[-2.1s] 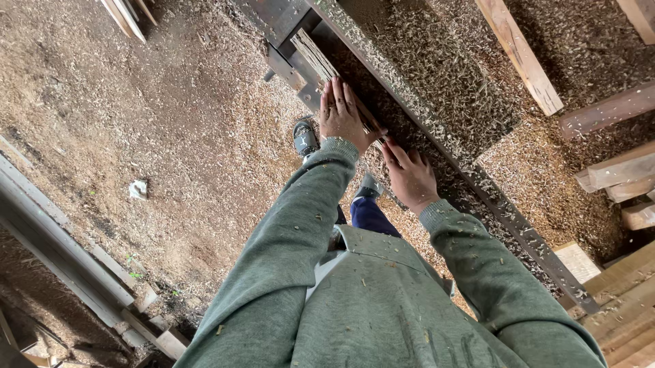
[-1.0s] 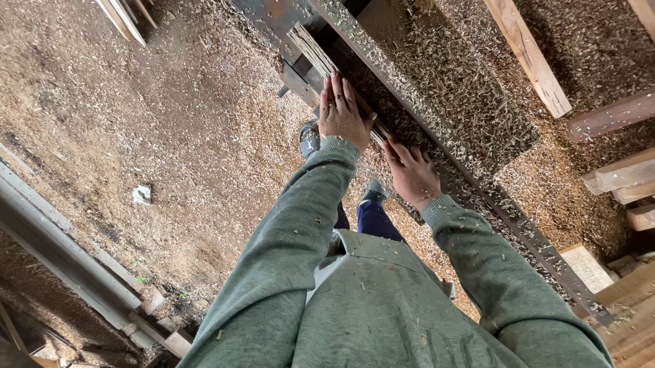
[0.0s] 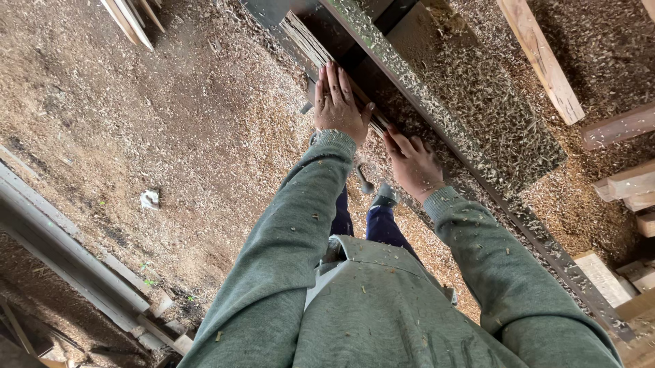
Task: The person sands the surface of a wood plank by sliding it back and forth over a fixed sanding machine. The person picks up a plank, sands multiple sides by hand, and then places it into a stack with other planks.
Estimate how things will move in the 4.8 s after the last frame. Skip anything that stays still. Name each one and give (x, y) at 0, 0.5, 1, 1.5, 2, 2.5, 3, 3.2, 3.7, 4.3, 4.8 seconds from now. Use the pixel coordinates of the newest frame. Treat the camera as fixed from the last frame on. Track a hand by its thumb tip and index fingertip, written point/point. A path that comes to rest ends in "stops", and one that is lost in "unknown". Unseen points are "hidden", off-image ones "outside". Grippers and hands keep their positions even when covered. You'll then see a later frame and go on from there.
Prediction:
short wooden plank with a rough edge: (339, 78) (337, 69) (334, 59) (332, 52) (328, 45) (328, 36) (304, 11) outside outside (387, 198) (480, 319)
left hand: (371, 102)/(336, 65) (367, 94)/(333, 57) (365, 85)/(331, 46) (364, 80)/(329, 40) (363, 74)/(326, 33) (360, 67)/(323, 23) (339, 36)/outside (327, 21)/outside (308, 44)/(253, 0) (400, 226)/(385, 196) (496, 353)/(455, 309)
right hand: (395, 160)/(385, 136) (394, 153)/(384, 131) (392, 146)/(381, 121) (388, 145)/(379, 118) (390, 138)/(379, 113) (385, 129)/(376, 106) (369, 108)/(358, 79) (357, 93)/(348, 61) (343, 56)/(344, 34) (439, 280)/(422, 233) outside/(500, 340)

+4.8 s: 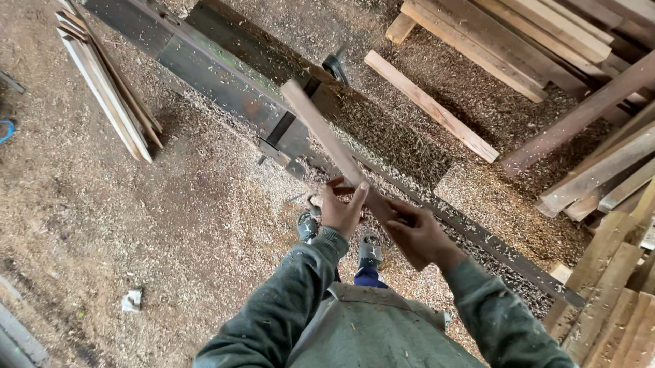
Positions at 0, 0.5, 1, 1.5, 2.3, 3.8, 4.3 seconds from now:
short wooden plank with a rough edge: (354, 176) (365, 193) (341, 179) (342, 174) (346, 179) (329, 153) (322, 147)
left hand: (367, 189)/(344, 184) (373, 212)/(353, 203) (356, 183)/(322, 162) (362, 184)/(324, 159) (370, 188)/(331, 160) (355, 166)/(320, 141) (348, 158)/(314, 135)
right hand: (390, 226)/(386, 203) (400, 241)/(396, 217) (383, 213)/(378, 200) (380, 215)/(375, 200) (390, 222)/(380, 206) (382, 195)/(372, 185) (377, 189)/(367, 181)

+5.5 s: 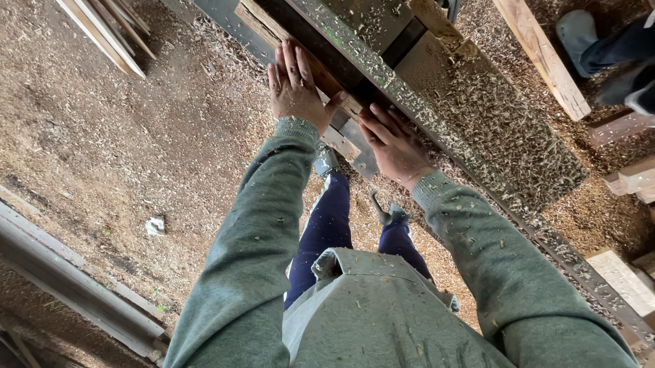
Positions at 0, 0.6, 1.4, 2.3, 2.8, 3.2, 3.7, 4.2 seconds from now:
short wooden plank with a rough edge: (305, 63) (294, 54) (277, 32) (268, 17) (314, 147) (384, 187) (439, 239) (387, 187)
left hand: (346, 93)/(293, 44) (333, 85)/(281, 34) (323, 65)/(265, 12) (272, 57)/(209, 20) (322, 164)/(319, 141) (421, 232)/(383, 214) (445, 250)/(405, 228) (418, 213)/(374, 178)
right hand: (374, 141)/(362, 127) (363, 133)/(350, 115) (353, 116)/(337, 100) (314, 77)/(306, 49) (378, 202)/(357, 169) (446, 233)/(431, 220) (464, 284)/(457, 266) (429, 239)/(421, 222)

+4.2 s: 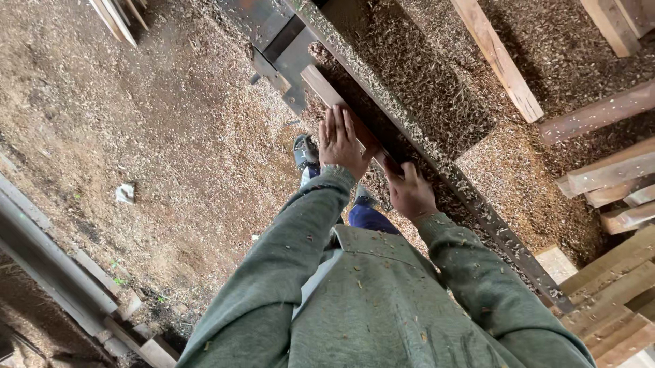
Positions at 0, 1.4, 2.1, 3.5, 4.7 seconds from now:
short wooden plank with a rough edge: (353, 123) (332, 80) (325, 74) (318, 49) (308, 17)
left hand: (380, 147)/(341, 110) (366, 109)/(324, 64) (359, 101)/(316, 58) (355, 79)/(310, 32) (342, 50)/outside
right hand: (390, 179)/(383, 162) (378, 143)/(371, 125) (376, 141)/(366, 115) (368, 123)/(360, 98) (359, 94)/(350, 73)

